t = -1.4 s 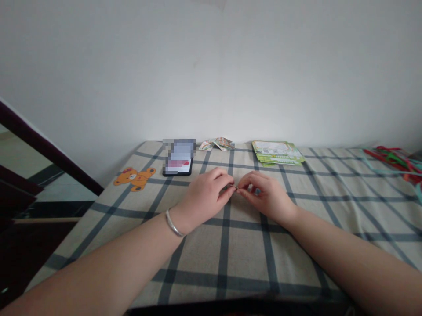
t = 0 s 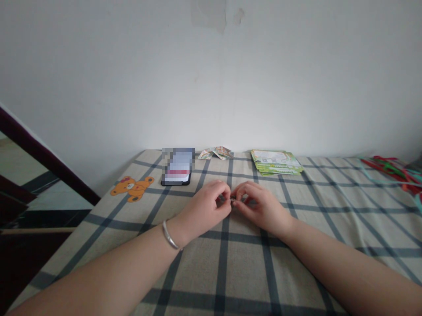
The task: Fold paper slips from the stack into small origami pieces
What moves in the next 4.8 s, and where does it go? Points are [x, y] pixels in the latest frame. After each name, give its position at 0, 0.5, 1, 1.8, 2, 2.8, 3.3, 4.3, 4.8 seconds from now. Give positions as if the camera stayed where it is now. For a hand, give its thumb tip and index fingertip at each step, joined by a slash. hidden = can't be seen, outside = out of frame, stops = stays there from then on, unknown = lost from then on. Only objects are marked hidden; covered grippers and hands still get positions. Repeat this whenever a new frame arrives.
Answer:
left hand: [226, 201]/[229, 203] [228, 198]/[230, 201] [224, 199]/[230, 195] [224, 202]/[232, 193] [226, 201]/[232, 194] [226, 197]/[233, 194] [228, 197]/[233, 196] [232, 203]/[234, 204] [232, 201]/[235, 204]
right hand: [236, 203]/[238, 205] [240, 202]/[242, 203] [243, 202]/[242, 201] [252, 203]/[239, 205] [250, 203]/[236, 200] [238, 202]/[233, 198] [237, 200]/[234, 199] [243, 203]/[240, 203] [236, 205]/[234, 206]

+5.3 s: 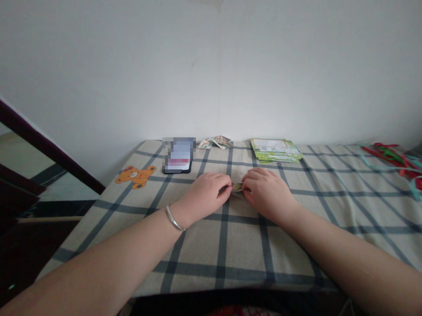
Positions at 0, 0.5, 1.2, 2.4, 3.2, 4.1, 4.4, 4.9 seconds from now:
left hand: [231, 188]/[232, 190] [230, 184]/[233, 187] [231, 191]/[227, 191] [228, 186]/[222, 187] [226, 185]/[222, 183] [225, 195]/[231, 195] [225, 195]/[230, 195] [224, 198]/[230, 198]
right hand: [245, 188]/[244, 191] [245, 199]/[239, 192] [239, 191]/[241, 195] [235, 185]/[244, 187] [233, 184]/[243, 186] [242, 187]/[237, 190] [243, 194]/[237, 196] [244, 194]/[238, 197]

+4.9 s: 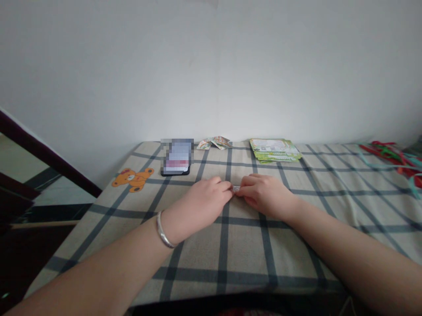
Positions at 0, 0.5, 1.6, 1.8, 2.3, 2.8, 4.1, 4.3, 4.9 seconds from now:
small folded paper origami piece: [235, 190] [234, 189] [235, 187] [235, 185] [236, 188] [234, 184] [215, 147] stops
left hand: [224, 200]/[230, 200] [222, 198]/[223, 199] [220, 189]/[217, 190] [221, 189]/[222, 185] [227, 191]/[227, 192] [225, 188]/[224, 189] [223, 188]/[221, 185] stops
right hand: [245, 195]/[238, 198] [244, 199]/[245, 202] [248, 182]/[249, 184] [245, 186]/[244, 182] [242, 194]/[242, 190] [243, 190]/[241, 191] [222, 151]/[222, 153] [222, 151]/[219, 150] [259, 155]/[258, 152]

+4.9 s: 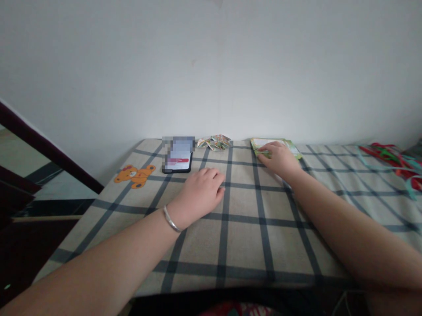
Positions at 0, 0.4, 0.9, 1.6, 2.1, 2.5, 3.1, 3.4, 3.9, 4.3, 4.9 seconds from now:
green-edged printed paper slip: [274, 145] [274, 146] [269, 149] [244, 170] [240, 175] [239, 178] [239, 203] [239, 198] [242, 192] [241, 193] [238, 192]
left hand: [222, 188]/[221, 185] [222, 188]/[222, 184] [222, 188]/[222, 184] [221, 186]/[229, 173] [223, 187]/[222, 191] [226, 195]/[225, 200] [224, 187]/[227, 188] [227, 186]/[224, 190] [233, 196]/[235, 193] [232, 197]/[234, 193] [227, 192]/[230, 186]
right hand: [260, 154]/[259, 151] [258, 154]/[260, 150] [260, 156]/[259, 158] [251, 183]/[247, 185] [252, 190]/[250, 193] [246, 195]/[243, 195] [252, 224]/[252, 228] [246, 200]/[246, 202] [245, 189]/[247, 190] [248, 190]/[246, 190] [247, 197]/[243, 191]

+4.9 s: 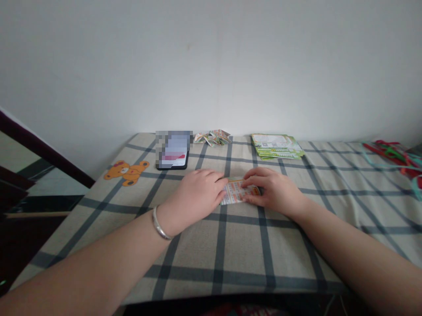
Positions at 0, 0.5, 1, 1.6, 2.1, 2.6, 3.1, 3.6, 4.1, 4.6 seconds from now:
green-edged printed paper slip: [237, 191] [237, 189] [237, 189] [238, 190] [237, 193] [241, 189] [240, 186] stops
left hand: [225, 191]/[228, 184] [224, 189]/[226, 178] [226, 189]/[226, 178] [225, 189]/[228, 178] [224, 188]/[229, 181] [226, 182]/[234, 175] [226, 177]/[233, 171] [226, 177]/[233, 170] stops
right hand: [246, 196]/[242, 189] [244, 186]/[244, 178] [242, 185]/[247, 177] [242, 185]/[249, 183] [242, 186]/[243, 178] [251, 177]/[247, 176] [249, 177]/[246, 174] [252, 174]/[248, 171] stops

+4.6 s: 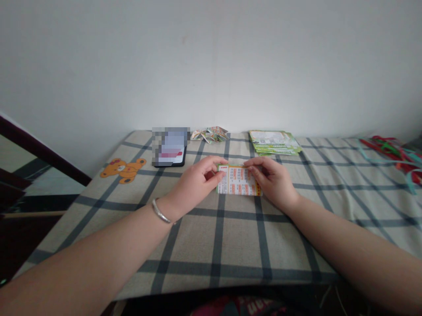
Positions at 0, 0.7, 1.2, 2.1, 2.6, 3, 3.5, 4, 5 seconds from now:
left hand: [224, 174]/[228, 164] [224, 176]/[228, 165] [222, 169]/[224, 162] [227, 175]/[227, 166] [224, 172]/[225, 166] [227, 174]/[225, 167] [224, 170]/[224, 164] [226, 172]/[224, 168] [220, 174]/[224, 174]
right hand: [250, 168]/[244, 167] [250, 168]/[244, 167] [245, 172]/[243, 163] [248, 168]/[246, 163] [249, 166]/[247, 161] [251, 164]/[248, 164] [243, 171]/[245, 164] [244, 169]/[251, 164] [242, 174]/[241, 172]

